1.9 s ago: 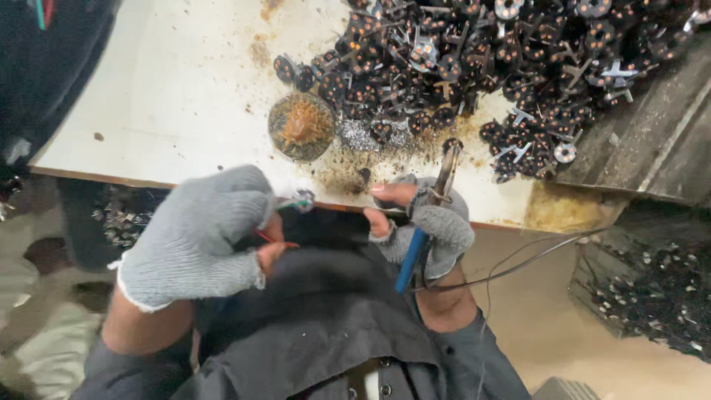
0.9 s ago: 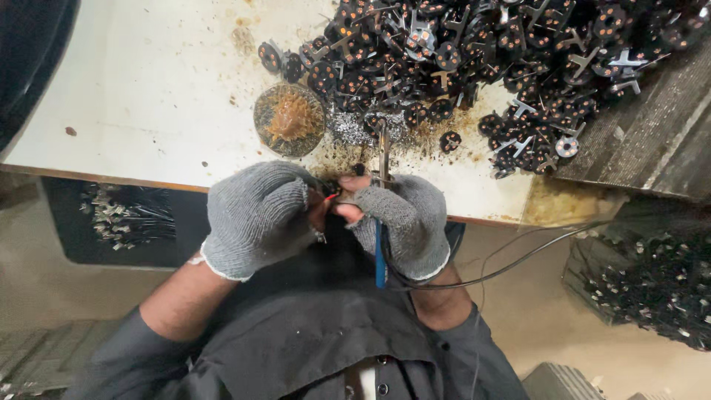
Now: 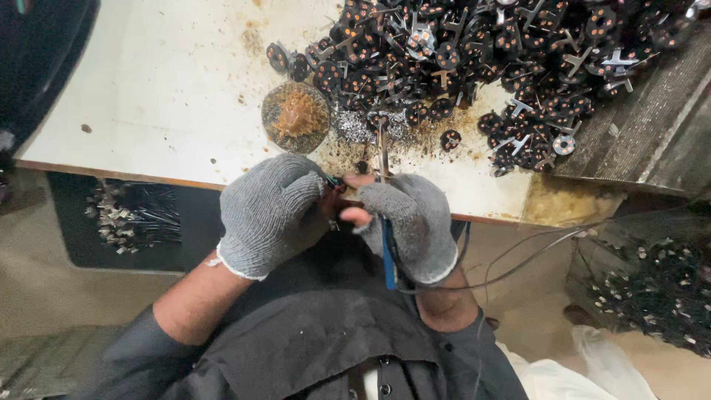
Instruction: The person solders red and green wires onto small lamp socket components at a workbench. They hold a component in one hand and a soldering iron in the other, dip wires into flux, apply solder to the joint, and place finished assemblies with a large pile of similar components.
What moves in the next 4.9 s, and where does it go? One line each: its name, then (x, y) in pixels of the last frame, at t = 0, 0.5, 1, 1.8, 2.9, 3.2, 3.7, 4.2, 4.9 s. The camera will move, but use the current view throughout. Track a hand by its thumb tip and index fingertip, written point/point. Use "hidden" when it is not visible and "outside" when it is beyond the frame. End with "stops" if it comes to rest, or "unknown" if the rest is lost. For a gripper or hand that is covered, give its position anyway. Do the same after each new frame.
blue-handled soldering iron: (386, 213) (393, 254) (387, 254) (394, 254) (399, 252) (402, 247) (409, 208) (391, 202) (452, 208)
black cable with red and green wires: (329, 183) (327, 181) (330, 182) (329, 182) (329, 180) (328, 180) (329, 179) (328, 180) (327, 132)
left hand: (329, 192)/(319, 192) (332, 200)/(318, 194) (332, 195)/(320, 192) (330, 206)/(320, 193) (329, 202)/(320, 193) (327, 206)/(321, 193) (331, 198)/(321, 194) (328, 208)/(322, 193) (253, 159)/(235, 145)
right hand: (343, 213)/(360, 189) (369, 238)/(368, 224) (365, 246)/(361, 229) (371, 243)/(370, 226) (373, 244)/(377, 227) (370, 258)/(382, 233) (366, 200)/(371, 193) (351, 194)/(352, 180) (398, 193)/(432, 183)

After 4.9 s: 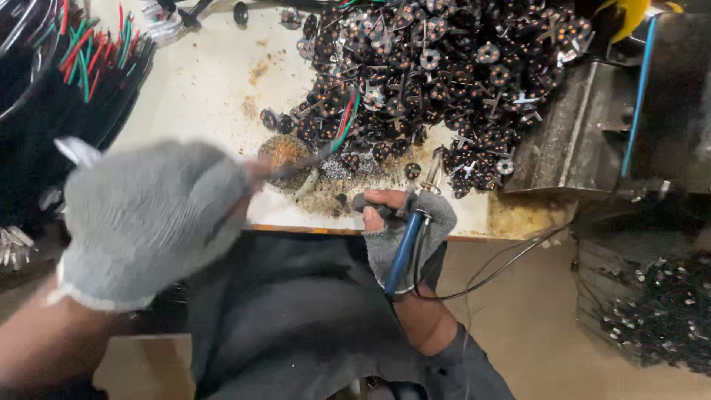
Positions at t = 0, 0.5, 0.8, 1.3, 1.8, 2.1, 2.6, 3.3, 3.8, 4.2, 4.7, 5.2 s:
blue-handled soldering iron: (416, 221) (403, 226) (387, 225) (449, 194) (405, 203) (385, 211) (401, 226) (391, 237) (397, 226) (372, 222) (371, 220) (381, 230)
round black lamp socket: (412, 171) (412, 171) (412, 171) (412, 172) (373, 186) (346, 199) (338, 228) (334, 231) (340, 205) (335, 206) stops
black cable with red and green wires: hidden hidden hidden hidden hidden hidden hidden hidden hidden hidden (10, 115) (297, 238)
left hand: (251, 187)/(238, 177) outside/(429, 398) outside (331, 265)/(326, 250) (330, 252)/(326, 245) (326, 250)/(320, 245) (329, 242)/(339, 210) (322, 247)/(321, 230) (326, 242)/(329, 225) (288, 247)/(283, 236) (36, 149)/(13, 128) (254, 259)/(246, 261)
right hand: (371, 214)/(397, 202) (356, 217)/(369, 205) (350, 226)/(354, 216) (419, 181)/(450, 164) (376, 193)/(386, 181) (355, 205)/(362, 194) (352, 230)/(392, 201) (349, 241)/(372, 220) (355, 214)/(392, 207) (334, 218)/(350, 210) (331, 217)/(346, 207) (336, 236)/(364, 217)

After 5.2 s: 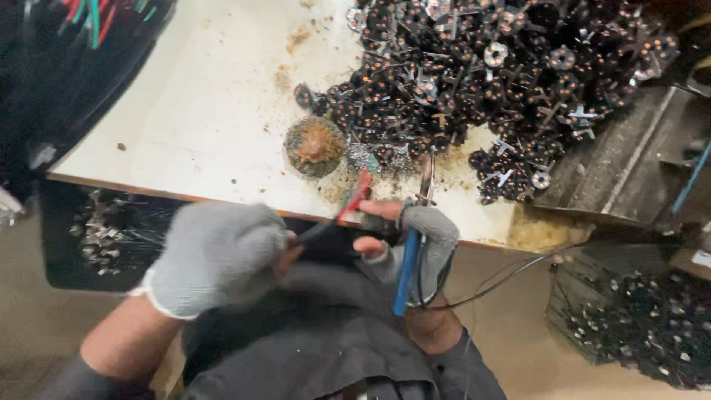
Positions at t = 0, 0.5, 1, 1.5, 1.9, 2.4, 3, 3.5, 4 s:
blue-handled soldering iron: (413, 236) (442, 253) (427, 258) (432, 257) (435, 241) (430, 234) (427, 237) (436, 226) (399, 222)
black cable with red and green wires: (317, 230) (344, 250) (358, 252) (364, 249) (349, 264) (348, 236) (342, 239) (260, 171) (273, 164)
left hand: (270, 248)/(261, 249) (305, 269)/(297, 258) (351, 260)/(348, 248) (352, 261)/(349, 251) (344, 311)/(333, 275) (357, 247)/(348, 235) (349, 251)/(341, 239) (284, 172)/(271, 180) (294, 165)/(280, 169)
right hand: (364, 236)/(394, 218) (384, 250)/(440, 231) (366, 253)/(376, 247) (371, 253)/(415, 234) (373, 256)/(403, 225) (367, 243)/(380, 236) (371, 241)/(390, 226) (388, 207)/(430, 205) (355, 210)/(374, 205)

